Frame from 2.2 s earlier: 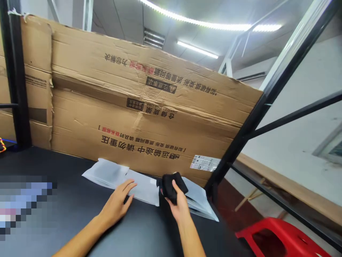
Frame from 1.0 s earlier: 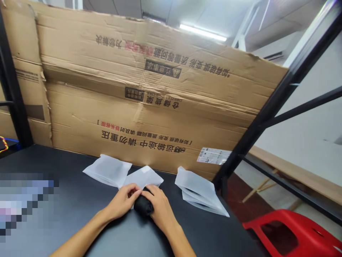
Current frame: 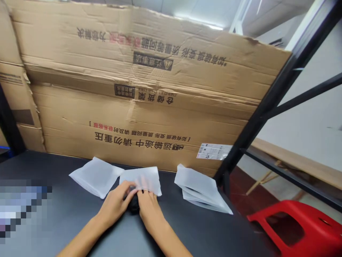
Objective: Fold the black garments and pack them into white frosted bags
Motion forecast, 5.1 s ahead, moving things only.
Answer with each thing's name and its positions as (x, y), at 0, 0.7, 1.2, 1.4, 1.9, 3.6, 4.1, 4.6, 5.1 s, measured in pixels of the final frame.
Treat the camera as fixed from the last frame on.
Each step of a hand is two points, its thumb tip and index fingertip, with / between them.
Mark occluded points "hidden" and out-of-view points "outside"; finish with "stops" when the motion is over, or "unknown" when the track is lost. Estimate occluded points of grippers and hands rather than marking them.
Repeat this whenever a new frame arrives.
black garment: (136, 205) (137, 191) (141, 189) (142, 189) (145, 188) stops
white frosted bag: (141, 181) (140, 178) (142, 179) (144, 181) (160, 184) stops
white frosted bag: (196, 182) (196, 182) (196, 182) (196, 182) (196, 182) (143, 186) (185, 177) (185, 184) (185, 184)
black garment: hidden hidden hidden hidden hidden (164, 231) (191, 212) (153, 193) (131, 214)
left hand: (134, 192)/(137, 186) (128, 190)/(136, 181) (128, 193)/(137, 184) (127, 192)/(136, 184) (112, 180)/(103, 167) (131, 187)/(134, 185) (135, 199)/(139, 186) (136, 192)/(136, 202) (134, 196)/(139, 199)

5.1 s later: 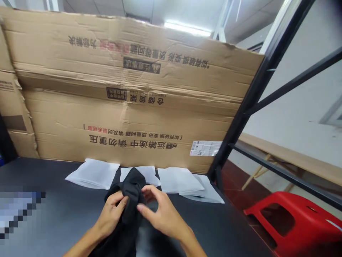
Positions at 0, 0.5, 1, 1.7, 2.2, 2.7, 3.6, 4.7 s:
black garment: (126, 211) (139, 211) (146, 213) (156, 233) (148, 228) (137, 215) (144, 227) hidden
left hand: (129, 194)/(135, 196) (119, 182)/(123, 181) (114, 187)/(115, 173) (131, 221)/(138, 221) (129, 253)/(128, 251) (132, 226)/(144, 214) (127, 225)/(137, 203) (113, 244)/(132, 223)
right hand: (145, 200)/(144, 193) (172, 176)/(173, 179) (160, 182)/(157, 179) (178, 189)/(178, 188) (148, 220)/(140, 209) unknown

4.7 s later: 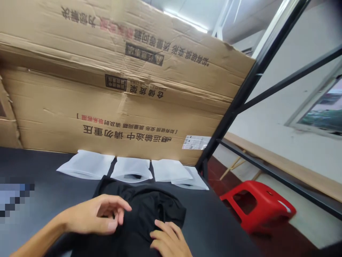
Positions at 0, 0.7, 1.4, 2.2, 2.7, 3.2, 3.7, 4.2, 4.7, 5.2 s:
black garment: hidden (137, 218) (139, 219) (145, 236) (139, 223) (131, 226) (134, 227) (140, 217) (140, 218) (196, 173)
left hand: (116, 227)/(131, 209) (114, 190)/(119, 181) (117, 206)/(121, 182) (122, 222)/(129, 205) outside/(155, 224) (137, 251)/(146, 213) (133, 242)/(147, 218) (129, 223)/(135, 194) (130, 219)/(133, 206) (162, 186)/(166, 177)

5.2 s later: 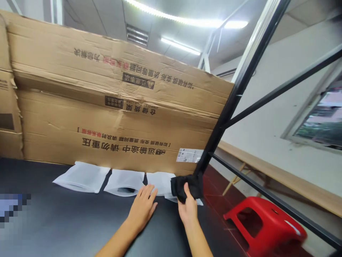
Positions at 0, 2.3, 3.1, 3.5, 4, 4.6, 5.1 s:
white frosted bag: (160, 183) (158, 185) (146, 180) stops
black garment: (186, 187) (155, 191) stops
white frosted bag: (176, 198) (176, 198) (195, 183) (169, 184) (160, 186) stops
black garment: hidden hidden (200, 187) (178, 189) (162, 197) (136, 211) (142, 210)
left hand: (154, 200)/(158, 190) (151, 190)/(156, 190) (161, 203)/(169, 192) (152, 192)/(159, 181) (138, 190)/(143, 170) (131, 187)/(134, 203) (127, 189)/(130, 190)

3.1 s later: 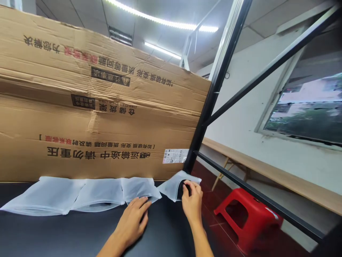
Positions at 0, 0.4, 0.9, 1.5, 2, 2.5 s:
white frosted bag: (178, 186) (148, 192) (137, 197) stops
black garment: (185, 188) (161, 195) (142, 208) (108, 232) (114, 231) (108, 252)
left hand: (144, 212)/(153, 199) (134, 202)/(142, 188) (117, 201)/(123, 177) (103, 201)/(108, 220) (98, 205)/(103, 205) (106, 216)/(113, 210)
right hand: (185, 185)/(183, 182) (171, 189)/(169, 183) unknown

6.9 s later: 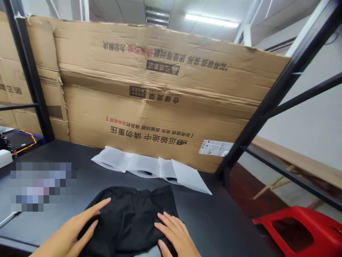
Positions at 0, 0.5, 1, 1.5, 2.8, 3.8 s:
black garment: (133, 220) (135, 214) (137, 218) (140, 235) (152, 223) hidden
left hand: (94, 222)/(106, 200) (114, 198)/(118, 181) (114, 204)/(117, 193) (109, 246)/(122, 214) (154, 202)/(161, 198) (149, 193)/(154, 193)
right hand: (161, 241)/(155, 223) (166, 216)/(161, 200) (167, 208)/(162, 203) outside/(189, 254) (182, 241)/(172, 222) unknown

